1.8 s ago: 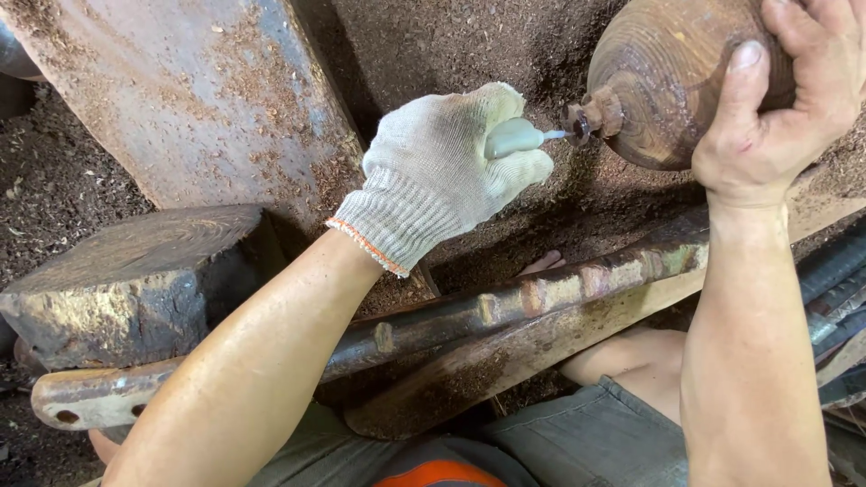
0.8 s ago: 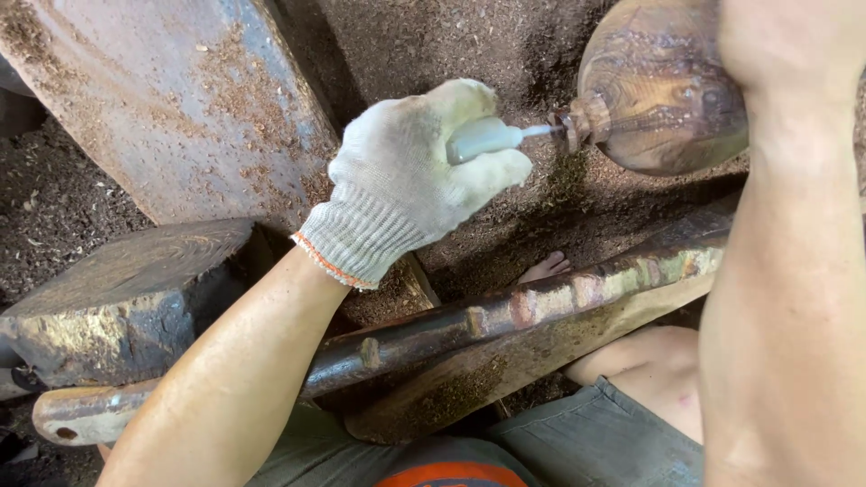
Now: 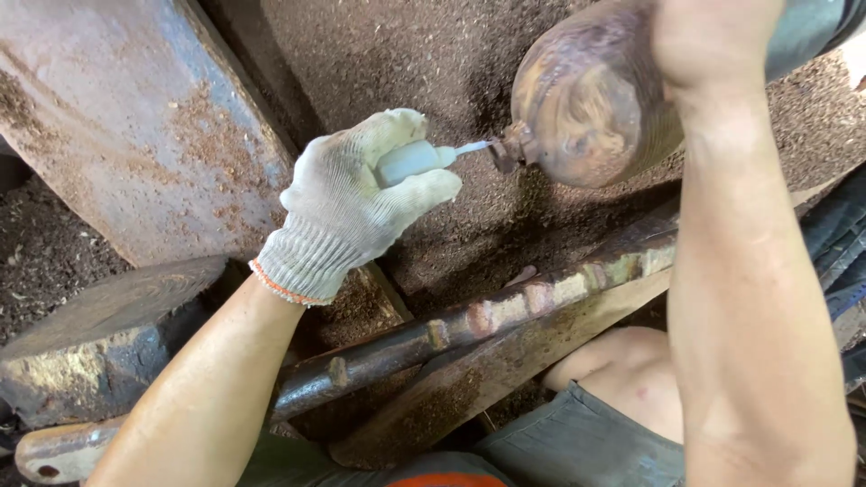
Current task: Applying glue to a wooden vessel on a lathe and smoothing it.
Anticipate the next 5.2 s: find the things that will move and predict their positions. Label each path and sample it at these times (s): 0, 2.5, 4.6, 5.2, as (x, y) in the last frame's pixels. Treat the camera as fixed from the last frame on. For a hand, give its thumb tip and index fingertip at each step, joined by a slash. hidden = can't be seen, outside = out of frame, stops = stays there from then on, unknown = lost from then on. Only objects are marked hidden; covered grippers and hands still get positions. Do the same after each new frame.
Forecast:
small white glue bottle with nozzle: (413, 162) (388, 151) (572, 153) (589, 160)
rounded wooden vessel: (602, 95) hidden (642, 99) (616, 84)
left hand: (454, 190)/(421, 121) (426, 176)/(391, 104) (617, 169)/(586, 89) (634, 179)/(598, 100)

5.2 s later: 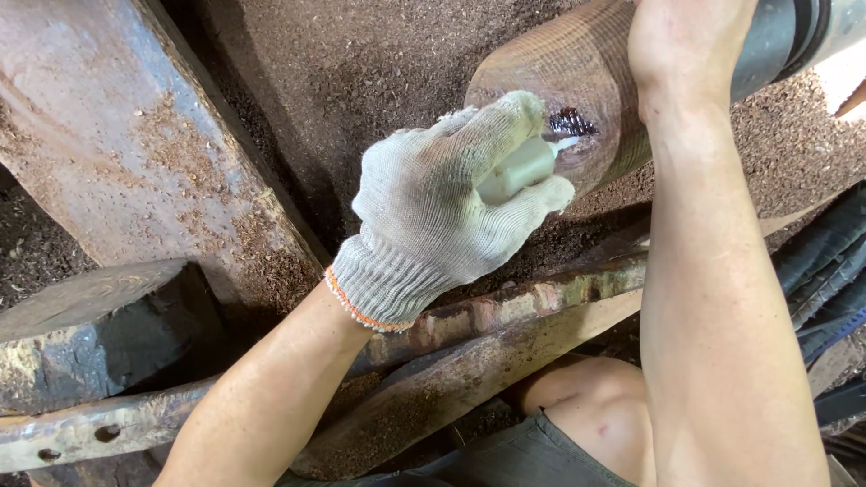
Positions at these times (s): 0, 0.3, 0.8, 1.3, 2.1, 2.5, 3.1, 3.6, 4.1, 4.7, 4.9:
small white glue bottle with nozzle: (521, 166) (501, 182) (500, 185) (498, 171) (463, 146) (458, 147) (472, 148) (325, 142) (192, 115) (228, 122) (227, 131)
rounded wooden vessel: (568, 97) (559, 105) (555, 106) (565, 104) (587, 116) (588, 113) (588, 112) (574, 124) stops
handful of brown sawdust: hidden hidden hidden hidden hidden hidden hidden hidden hidden (407, 247) (463, 281)
left hand: (567, 187)/(525, 107) (546, 204)/(516, 122) (549, 208)/(513, 128) (542, 192)/(507, 112) (513, 169)/(470, 92) (507, 164)/(459, 91) (517, 169)/(471, 84) (369, 161)/(353, 101) (225, 141)/(135, 38) (258, 156)/(198, 49) (262, 161)/(204, 52)
right hand: (637, 10)/(618, 24) (598, 93)/(586, 101) (661, 12)/(638, 29) outside/(650, 5) outside outside outside outside (446, 268)/(417, 209) (430, 248)/(402, 222) (463, 276)/(447, 244)

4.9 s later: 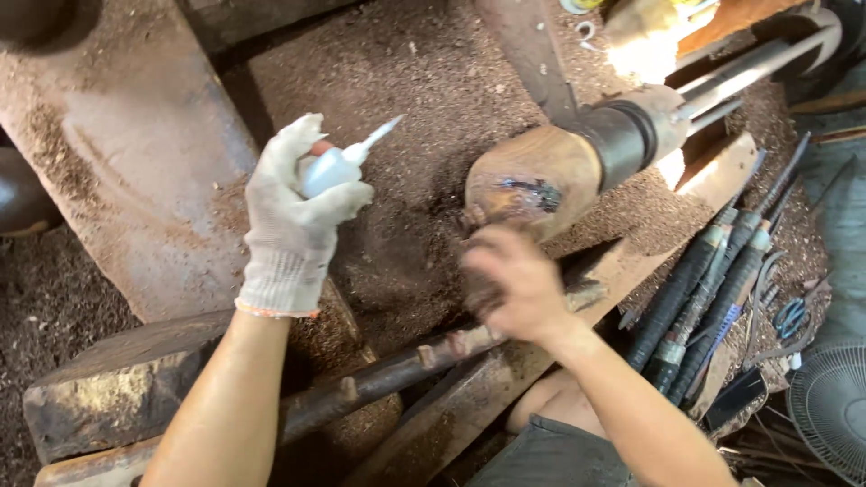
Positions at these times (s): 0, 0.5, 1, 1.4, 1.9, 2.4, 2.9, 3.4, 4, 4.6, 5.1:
small white glue bottle with nozzle: (334, 169) (352, 181) (356, 180) (356, 185) (355, 188) (348, 188) (357, 188) (494, 222) (544, 200) (550, 205) (558, 205)
handful of brown sawdust: (479, 288) (522, 226) (527, 204) (517, 219) hidden hidden hidden hidden hidden hidden hidden
left hand: (368, 189)/(319, 116) (378, 202)/(336, 132) (384, 208)/(346, 134) (381, 211)/(344, 137) (380, 212)/(349, 144) (381, 213)/(349, 142) (385, 214)/(350, 141) (518, 236)/(495, 184) (575, 204)/(555, 184) (575, 199)/(557, 206) (589, 210)/(565, 204)
right hand: (474, 286)/(468, 259) (506, 218)/(515, 198) (515, 204)/(525, 193) (496, 224)/(507, 206) (535, 246)/(602, 174) (422, 208)/(440, 178) (574, 261)/(602, 218) (618, 124)/(587, 121) (614, 122)/(591, 116) stops

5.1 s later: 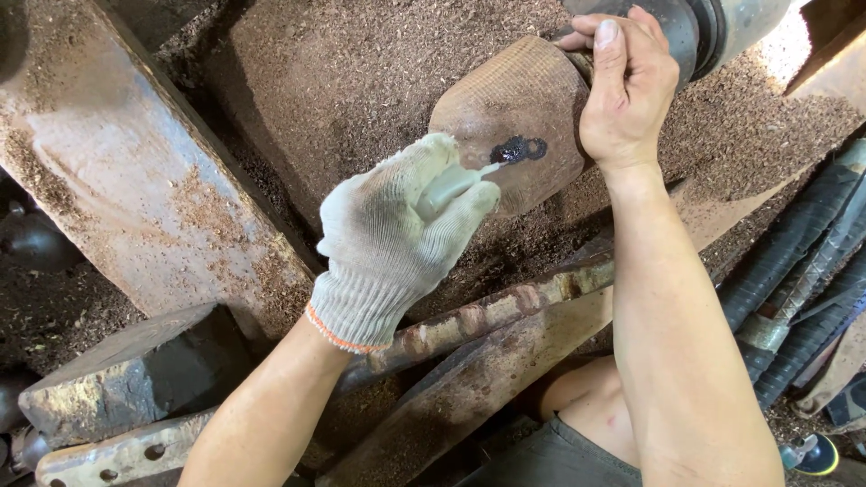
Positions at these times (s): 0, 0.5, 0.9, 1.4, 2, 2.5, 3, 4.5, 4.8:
small white glue bottle with nozzle: (448, 188) (467, 187) (470, 186) (424, 177) (382, 171) (337, 158) (334, 154) (314, 161) (306, 150)
rounded wooden vessel: (514, 122) (510, 121) (513, 123) (522, 120) (511, 131) (511, 131) (511, 131) (511, 131) (479, 150)
left hand: (496, 188)/(462, 184) (513, 189)/(483, 179) (518, 185)/(485, 175) (471, 176)/(440, 147) (412, 159)/(401, 149) (362, 146)/(357, 143) (358, 142)/(350, 155) (349, 159)/(330, 130) (335, 145)/(330, 136)
right hand: (610, 27)/(578, 21) (607, 29)/(576, 24) (612, 31)/(580, 25) (614, 25)/(583, 30) (641, 123)/(604, 130) (445, 263)/(452, 230) (481, 235)/(458, 219) (465, 173)/(471, 139) (461, 219)/(519, 143)

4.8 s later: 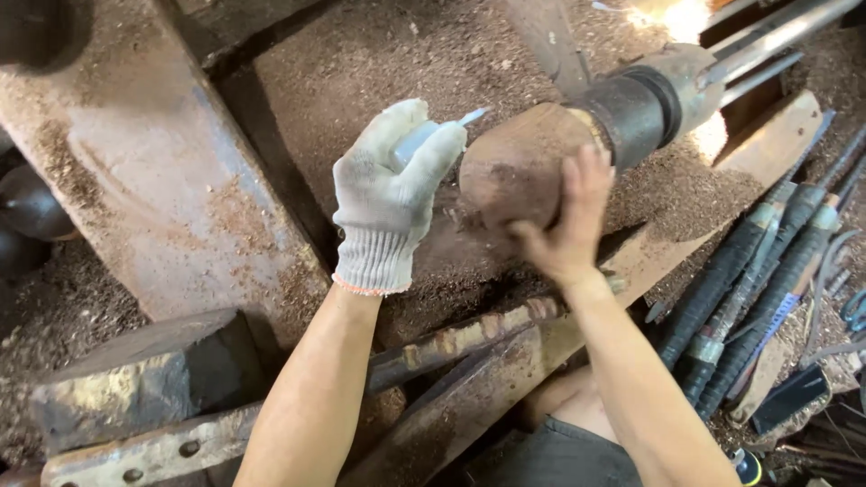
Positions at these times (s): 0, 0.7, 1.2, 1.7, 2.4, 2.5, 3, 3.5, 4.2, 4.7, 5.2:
small white glue bottle with nozzle: (421, 141) (441, 146) (507, 187) (511, 186) (493, 180) (489, 180) (498, 176) (477, 179) (473, 181) (428, 192) (451, 183)
rounded wooden vessel: (528, 165) (548, 165) (548, 162) (546, 157) (549, 156) (546, 155) (549, 153) (547, 155) (543, 158) (533, 162) (543, 156)
left hand: (456, 137)/(437, 133) (470, 134)/(455, 127) (542, 189)/(513, 157) (548, 191)/(517, 153) (529, 183)/(494, 156) (526, 180)/(491, 156) (535, 177)/(498, 155) (518, 182)/(480, 174) (507, 181)/(472, 192) (460, 191)/(445, 195) (495, 182)/(466, 165)
right hand: (508, 220)/(571, 159) (639, 171)/(675, 125) (613, 151)/(618, 120) (610, 147)/(620, 114) (613, 136)/(604, 107) (613, 137)/(604, 106) (614, 135)/(619, 98) (615, 138)/(619, 99) (619, 134)/(595, 116) (602, 97)/(596, 102) (635, 94)/(611, 92)

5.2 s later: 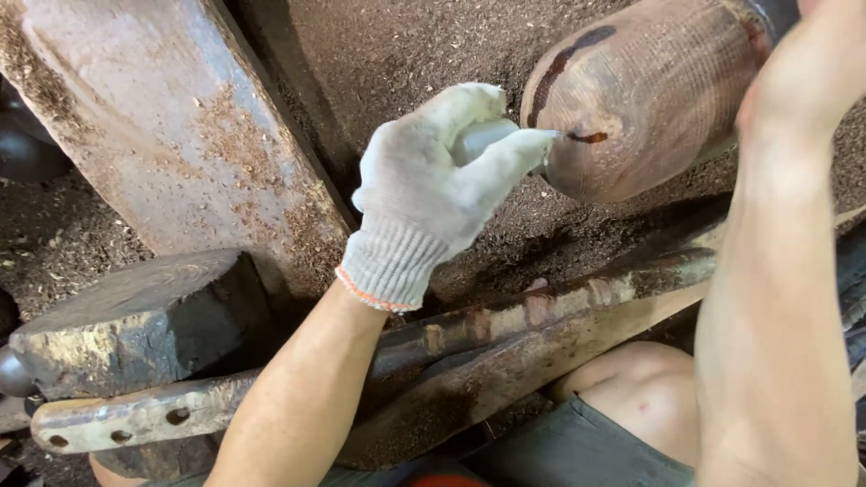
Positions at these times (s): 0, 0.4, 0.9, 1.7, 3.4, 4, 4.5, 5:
small white glue bottle with nozzle: (484, 139) (487, 153) (493, 155) (493, 130) (505, 150) (523, 161) (501, 152) (477, 138)
rounded wooden vessel: (637, 97) (629, 100) (615, 98) (627, 100) (617, 96) (615, 96) stops
left hand: (550, 145)/(512, 109) (549, 154)/(514, 126) (550, 163)/(508, 107) (557, 134)/(531, 121) (555, 160)/(522, 112) (563, 169)/(528, 101) (547, 163)/(510, 95) (524, 148)/(486, 91)
right hand: outside (740, 62)/outside outside/(694, 14) (731, 48)/(702, 25) outside unknown

